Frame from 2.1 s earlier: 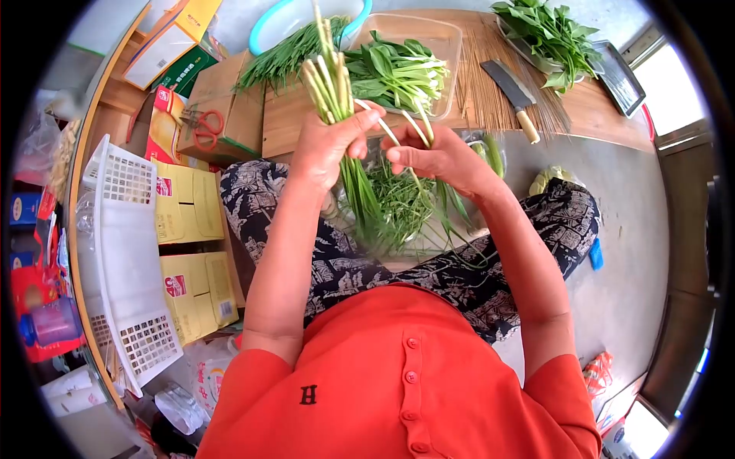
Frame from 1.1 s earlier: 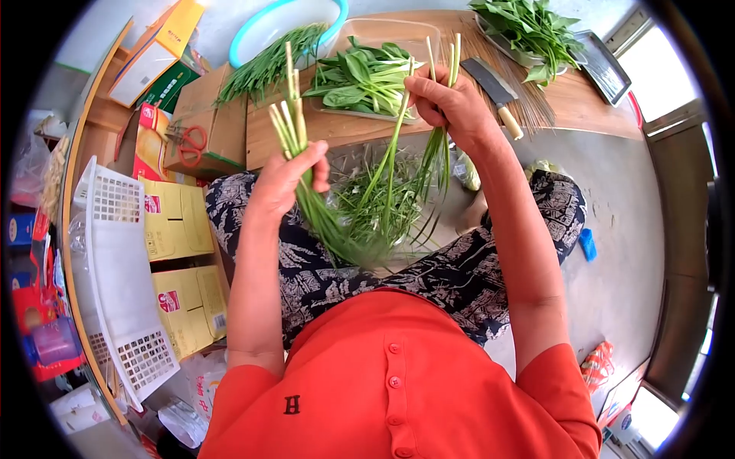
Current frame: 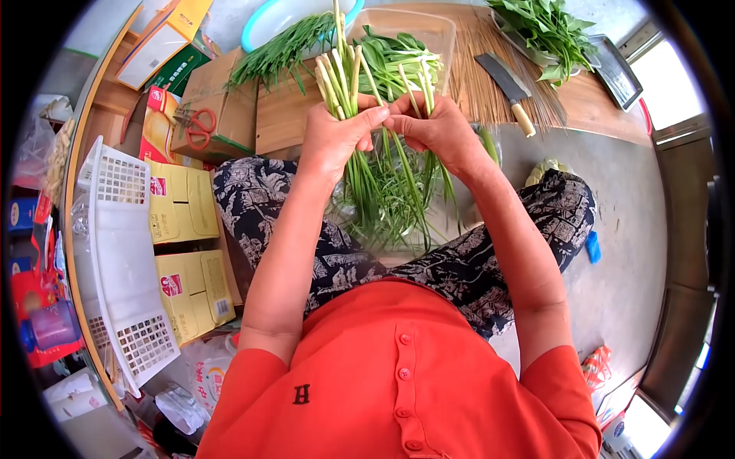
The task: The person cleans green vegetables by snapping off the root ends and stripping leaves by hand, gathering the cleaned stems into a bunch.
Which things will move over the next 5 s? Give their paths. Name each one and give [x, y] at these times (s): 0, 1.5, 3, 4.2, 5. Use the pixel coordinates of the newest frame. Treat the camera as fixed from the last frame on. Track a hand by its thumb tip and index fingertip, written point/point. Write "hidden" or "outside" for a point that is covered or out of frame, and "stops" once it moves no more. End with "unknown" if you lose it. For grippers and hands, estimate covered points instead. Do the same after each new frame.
bunch of cleaned green stalks: [432, 138] [430, 138] [421, 141] [454, 111] [425, 140]
left hand: [387, 108]/[382, 107] [378, 105]/[370, 108] [382, 107]/[380, 102] [398, 118]/[395, 116] [375, 108]/[373, 109]
right hand: [386, 121]/[391, 123] [389, 128]/[392, 126] [375, 125]/[375, 135] [427, 70]/[427, 83] [387, 117]/[391, 120]

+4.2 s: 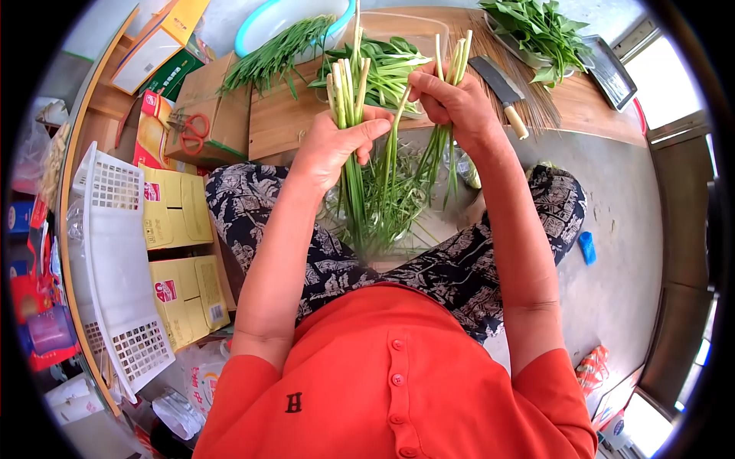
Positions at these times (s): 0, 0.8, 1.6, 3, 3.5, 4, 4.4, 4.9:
bunch of untrimmed green stalks: [349, 155] [336, 130] [299, 130] [307, 146] [340, 153] [359, 152] [314, 170] [325, 141]
bunch of cleaned green stalks: [444, 115] [416, 145] [430, 147] [426, 151] [420, 152] [442, 124] [513, 66] [466, 94]
left hand: [388, 123]/[385, 121] [365, 113]/[364, 115] [320, 118]/[317, 115] [339, 112]/[335, 103] [369, 118]/[369, 114] [385, 124]/[390, 116] [331, 134]/[332, 138] [358, 103]/[357, 105]
right hand: [417, 74]/[417, 88] [376, 122]/[381, 125] [398, 121]/[397, 125] [389, 136]/[394, 136] [386, 132]/[385, 148] [392, 97]/[395, 105] [502, 10]/[502, 25] [442, 43]/[445, 56]

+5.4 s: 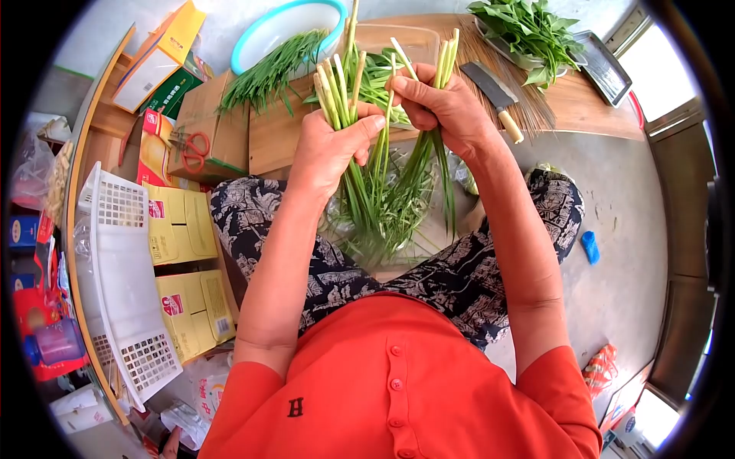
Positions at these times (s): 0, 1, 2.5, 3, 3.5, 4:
bunch of untrimmed green stalks: [347, 149] [333, 131] [326, 142] [275, 132] [326, 169] [337, 171]
bunch of cleaned green stalks: [433, 120] [414, 145] [407, 155] [419, 165] [417, 149] [423, 136]
left hand: [385, 119]/[382, 116] [358, 113]/[359, 114] [359, 123]/[359, 126] [289, 104]/[288, 106] [352, 138]/[357, 141] [350, 126]/[364, 128]
right hand: [396, 82]/[397, 89] [370, 115]/[375, 122] [368, 125]/[370, 134] [381, 137]/[379, 143] [388, 109]/[383, 127] [388, 98]/[390, 109]

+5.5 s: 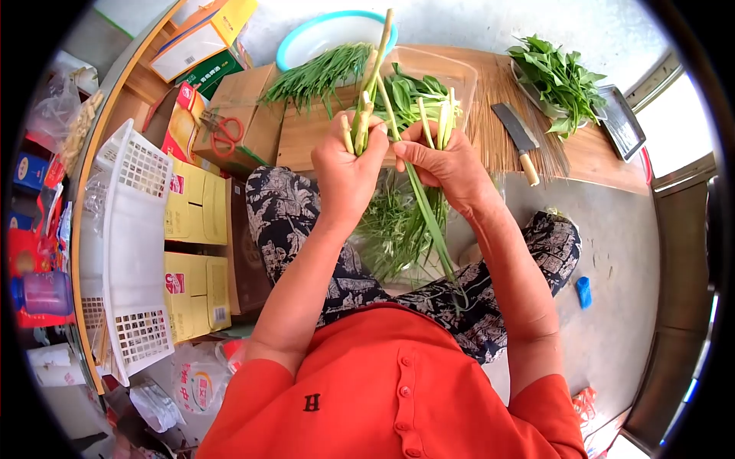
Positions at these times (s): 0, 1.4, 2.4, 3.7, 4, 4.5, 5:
bunch of untrimmed green stalks: [361, 143] [334, 150] [322, 178] [348, 148] [366, 171] [396, 189] [387, 188]
bunch of cleaned green stalks: [438, 170] [427, 164] [479, 168] [454, 201] [448, 202] [460, 158] [462, 151]
left hand: [382, 130]/[379, 131] [366, 122]/[363, 125] [329, 119]/[332, 125] [387, 125]/[381, 124] [402, 129]/[398, 131] [431, 162]/[431, 168] [411, 151]/[428, 151]
right hand: [398, 145]/[402, 150] [381, 150]/[393, 150] [442, 142]/[454, 144] [428, 169]/[422, 181] [420, 162]/[408, 173] [424, 122]/[425, 117] [448, 102]/[440, 116]

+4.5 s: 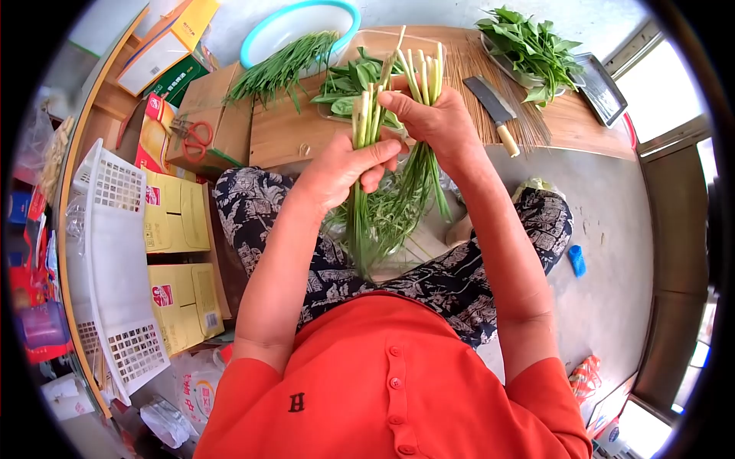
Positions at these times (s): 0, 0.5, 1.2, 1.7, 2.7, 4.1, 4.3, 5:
bunch of untrimmed green stalks: [362, 172] [352, 172] [290, 186] [348, 159] [331, 133] [294, 134] [278, 139] [324, 167]
bunch of cleaned green stalks: [426, 132] [427, 125] [494, 116] [445, 130] [420, 164] [421, 189] [424, 189] [410, 187]
left hand: [395, 140]/[397, 147] [372, 130]/[392, 129] [285, 137]/[280, 143] [391, 130]/[389, 129] [350, 117]/[339, 125] [313, 104]/[306, 103] [293, 103]/[290, 108] [349, 121]/[348, 118]
right hand: [383, 99]/[385, 94] [406, 75]/[400, 90] [497, 52]/[486, 66] [418, 73]/[417, 91] [381, 141]/[386, 144] [392, 155]/[386, 169] [397, 161]/[394, 170] [371, 167]/[375, 171]

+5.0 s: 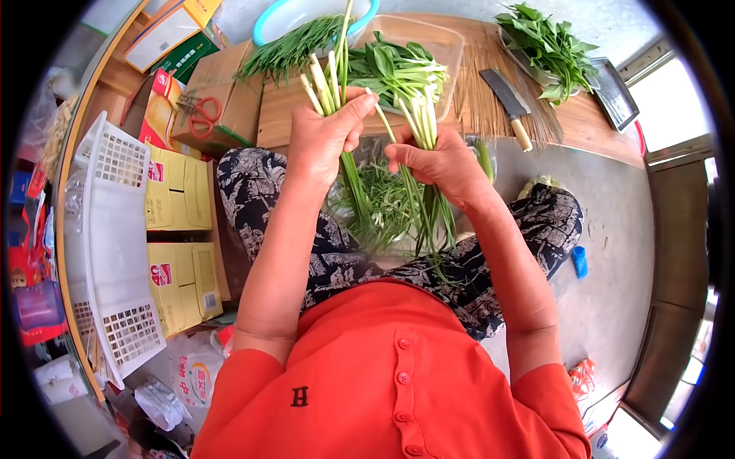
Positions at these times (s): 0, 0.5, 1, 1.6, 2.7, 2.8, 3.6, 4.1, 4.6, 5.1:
bunch of untrimmed green stalks: [341, 143] [373, 165] [362, 155] [299, 175] [367, 139] [366, 137] [346, 144] [350, 148] [321, 139] [369, 164]
bunch of cleaned green stalks: [430, 170] [449, 124] [456, 124] [501, 120] [445, 144] [444, 144] [443, 163] [436, 165] [443, 169] [436, 139]
left hand: [371, 97]/[370, 95] [407, 133]/[412, 138] [370, 103]/[386, 102] [296, 123]/[309, 147] [408, 115]/[403, 114] [404, 114]/[402, 114] [390, 114]/[384, 110] [388, 115]/[385, 119] [348, 100]/[343, 105] [404, 134]/[411, 142]
right hand: [390, 146]/[394, 151] [421, 78]/[413, 86] [438, 72]/[430, 77] [503, 69]/[496, 75] [413, 104]/[407, 107] [406, 119]/[409, 121] [416, 131]/[411, 138] [404, 130]/[401, 137] [416, 138]/[408, 141] [398, 113]/[395, 116]

